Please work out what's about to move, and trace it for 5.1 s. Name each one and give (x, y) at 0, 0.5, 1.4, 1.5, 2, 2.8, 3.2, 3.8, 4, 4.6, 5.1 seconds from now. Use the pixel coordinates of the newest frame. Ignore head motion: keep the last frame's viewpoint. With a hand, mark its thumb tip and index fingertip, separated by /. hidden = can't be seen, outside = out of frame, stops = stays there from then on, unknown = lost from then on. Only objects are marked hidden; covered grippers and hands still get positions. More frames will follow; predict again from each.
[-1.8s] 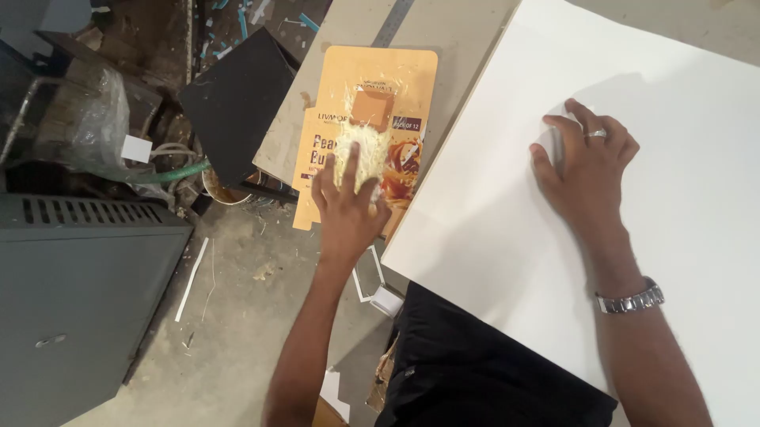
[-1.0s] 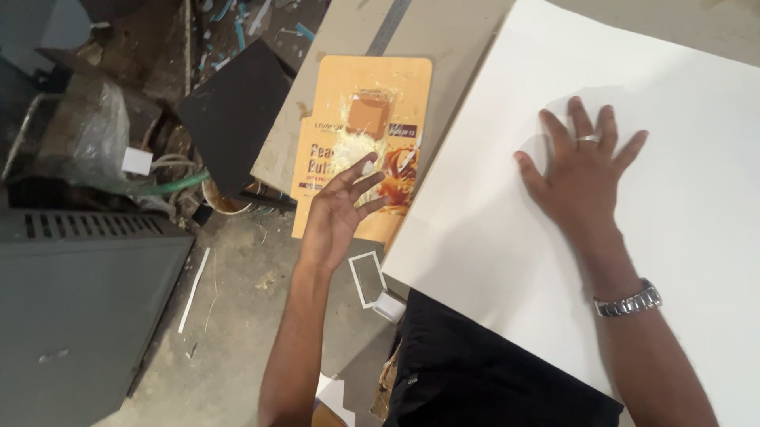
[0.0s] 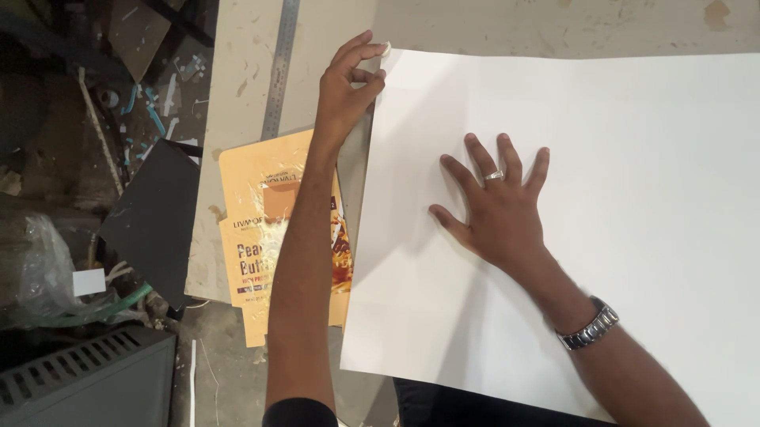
left hand: (382, 77)/(385, 49) (372, 85)/(378, 52) (364, 185)/(374, 174) (359, 218)/(370, 207) (357, 333)/(363, 332) (358, 363)/(357, 366) (333, 343)/(362, 341) (359, 306)/(368, 302) (353, 360)/(346, 370) (304, 266)/(289, 237) (307, 299)/(303, 287)
right hand: (433, 210)/(448, 161) (435, 211)/(450, 161) (438, 209)/(454, 158) (439, 208)/(456, 158) (446, 216)/(466, 168) (464, 212)/(475, 168) (466, 208)/(477, 166) (449, 211)/(471, 168) (447, 211)/(468, 167) (434, 202)/(453, 157) (424, 208)/(438, 156)

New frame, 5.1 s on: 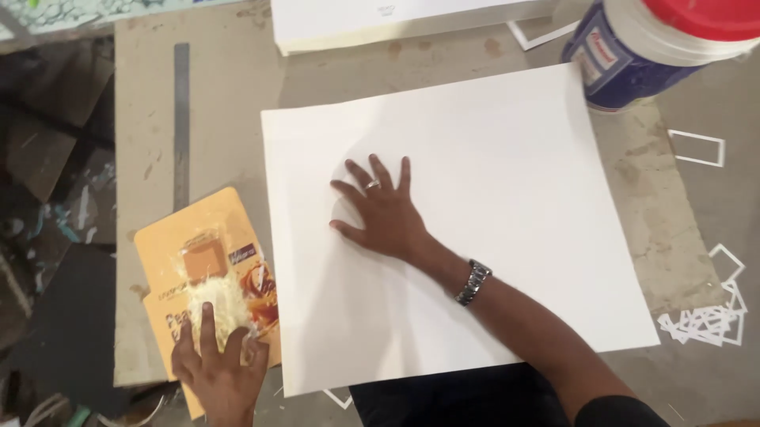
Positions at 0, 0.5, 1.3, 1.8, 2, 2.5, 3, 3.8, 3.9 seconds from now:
left hand: (245, 341)/(240, 330) (259, 169)/(259, 146) (273, 128)/(280, 116) (273, 177)/(281, 167) (280, 224)/(284, 213) (283, 355)/(288, 347) (275, 417)/(281, 391) (304, 420)/(265, 408) (357, 364)/(293, 332)
right hand: (336, 226)/(338, 182) (340, 217)/(344, 173) (347, 216)/(352, 173) (344, 215)/(348, 173) (345, 215)/(350, 173) (339, 219)/(344, 177) (340, 225)/(343, 182) (349, 221)/(353, 193) (361, 202)/(364, 199)

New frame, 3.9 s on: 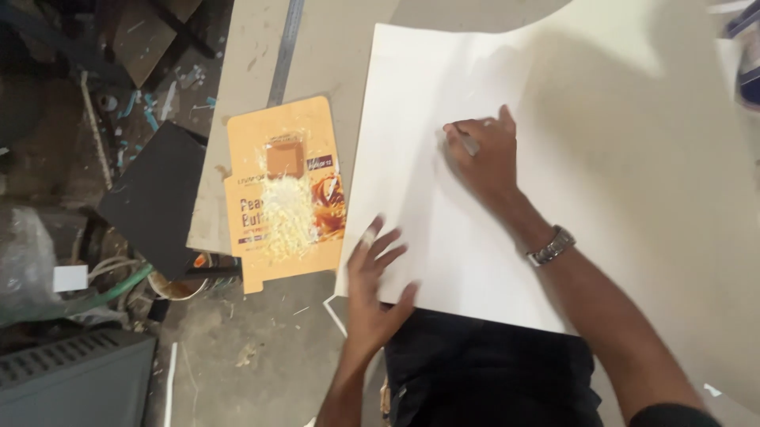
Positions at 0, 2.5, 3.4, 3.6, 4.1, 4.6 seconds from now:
left hand: (414, 281)/(368, 231) (418, 257)/(410, 255) (450, 228)/(401, 195) (445, 220)/(395, 184) (408, 218)/(380, 186) (316, 211)/(298, 188)
right hand: (448, 135)/(450, 134) outside (448, 105)/(449, 94) (444, 139)/(441, 127) (446, 144)/(443, 127) (446, 139)/(451, 118)

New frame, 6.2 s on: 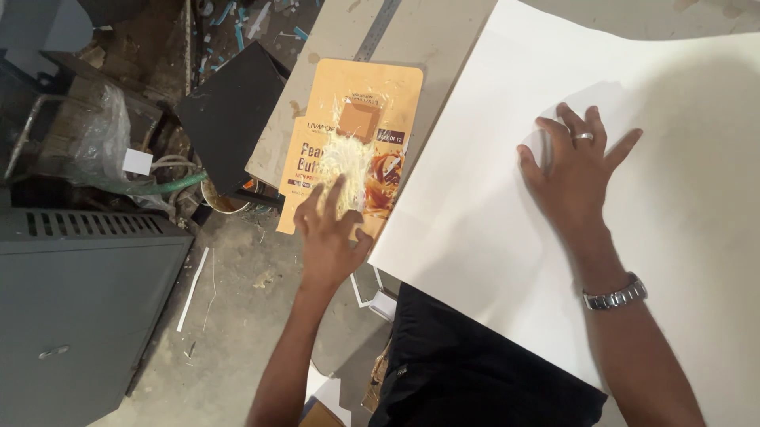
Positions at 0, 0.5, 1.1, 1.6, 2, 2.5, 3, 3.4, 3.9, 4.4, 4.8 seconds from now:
left hand: (357, 229)/(355, 221) (367, 196)/(361, 166) (367, 216)/(363, 194) (338, 228)/(350, 202) (338, 199)/(349, 170) (468, 42)/(480, 19) (485, 24)/(498, 5) (473, 39)/(491, 17) (485, 30)/(501, 15) (447, 88)/(467, 80) (418, 158)/(434, 152)
right hand: (521, 152)/(539, 126) (522, 151)/(542, 128) (523, 149)/(543, 127) (524, 150)/(544, 128) (523, 141)/(551, 111) (511, 148)/(545, 106) (515, 151)/(550, 111) (517, 151)/(553, 112) (519, 154)/(554, 117) (520, 151)/(558, 111) (524, 149)/(561, 113)

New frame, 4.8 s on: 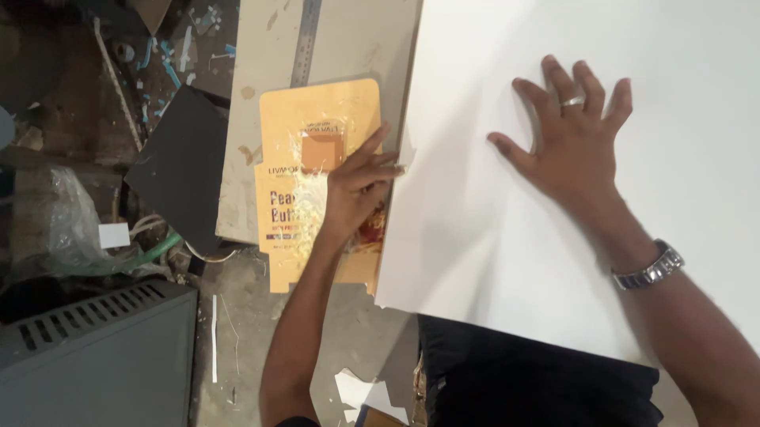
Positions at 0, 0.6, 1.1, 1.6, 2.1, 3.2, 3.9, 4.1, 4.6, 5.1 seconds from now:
left hand: (384, 178)/(399, 169) (370, 283)/(385, 284) (368, 300)/(378, 293) (342, 293)/(337, 272) (339, 230)/(320, 201) (350, 279)/(350, 271) (311, 260)/(319, 234) (337, 202)/(351, 166) (417, 12)/outside (415, 24)/(428, 11)
right hand: (494, 142)/(525, 92) (519, 152)/(540, 107) (516, 153)/(540, 99) (526, 148)/(548, 92) (517, 149)/(539, 105) (521, 149)/(543, 105) (515, 149)/(540, 98) (504, 145)/(538, 91) (492, 152)/(521, 101) (495, 152)/(523, 102)

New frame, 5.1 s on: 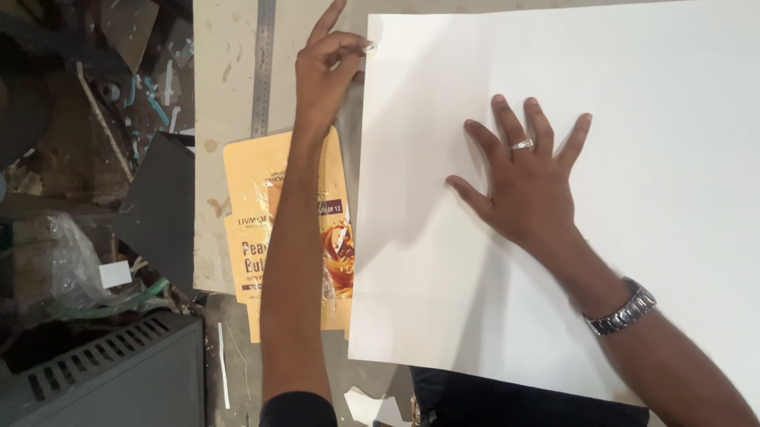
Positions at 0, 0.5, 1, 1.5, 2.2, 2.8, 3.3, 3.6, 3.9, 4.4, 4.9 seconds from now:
left hand: (356, 53)/(367, 39) (353, 32)/(365, 9) (356, 157)/(364, 145) (361, 316)/(361, 319) (346, 345)/(358, 349) (332, 351)/(359, 350) (326, 357)/(352, 355) (332, 359)/(352, 355) (362, 359)/(327, 345) (444, 264)/(393, 230) (407, 286)/(356, 262)
right hand: (452, 181)/(474, 126) (453, 182)/(476, 126) (453, 180)/(474, 120) (452, 177)/(481, 121) (485, 173)/(491, 124) (482, 173)/(494, 115) (480, 169)/(491, 110) (474, 168)/(486, 111) (448, 168)/(474, 114) (473, 323)/(467, 233) (495, 344)/(483, 266)

